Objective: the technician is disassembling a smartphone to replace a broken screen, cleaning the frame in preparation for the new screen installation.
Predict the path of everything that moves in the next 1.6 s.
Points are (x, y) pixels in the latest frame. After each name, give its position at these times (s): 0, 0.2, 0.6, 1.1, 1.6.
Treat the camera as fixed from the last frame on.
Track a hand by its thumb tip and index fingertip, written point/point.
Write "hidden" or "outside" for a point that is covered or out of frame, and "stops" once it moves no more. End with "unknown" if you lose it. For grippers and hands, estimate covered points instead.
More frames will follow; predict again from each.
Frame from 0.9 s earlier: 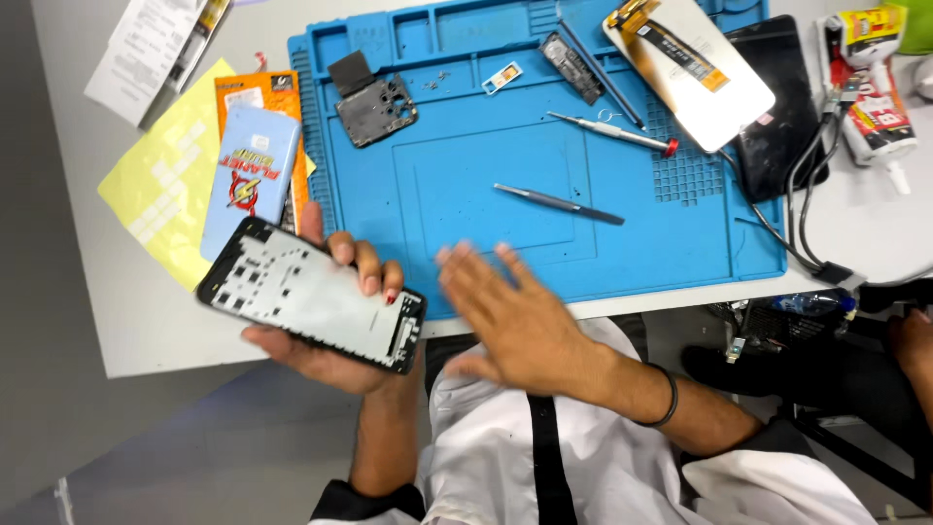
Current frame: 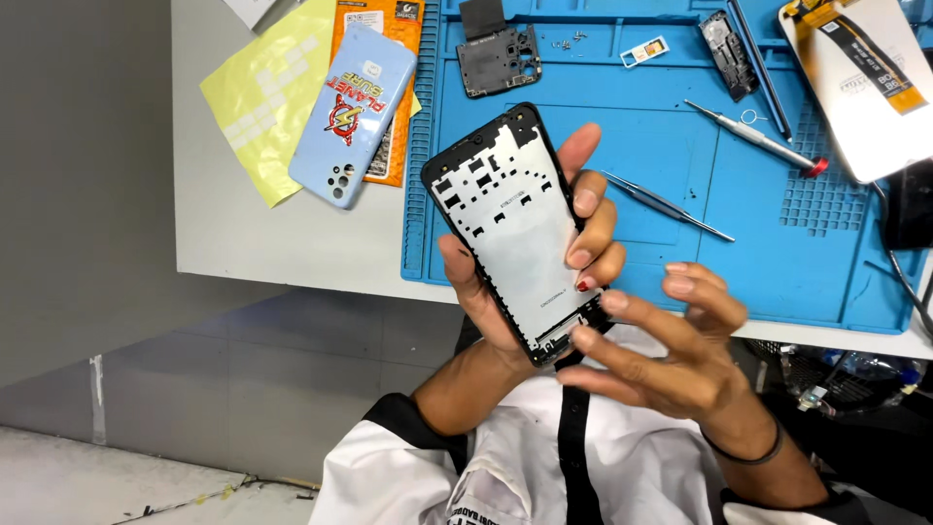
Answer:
black smartphone frame with silver plate: (516, 236) (506, 238) (486, 247) (569, 253) (523, 236)
left hand: (445, 244)/(589, 134) (431, 256)/(564, 136) (427, 295)/(503, 144) (518, 260)/(629, 189) (472, 226)/(563, 165)
right hand: (561, 377)/(577, 338) (561, 385)/(564, 339) (586, 384)/(607, 337) (559, 465)/(554, 304) outside

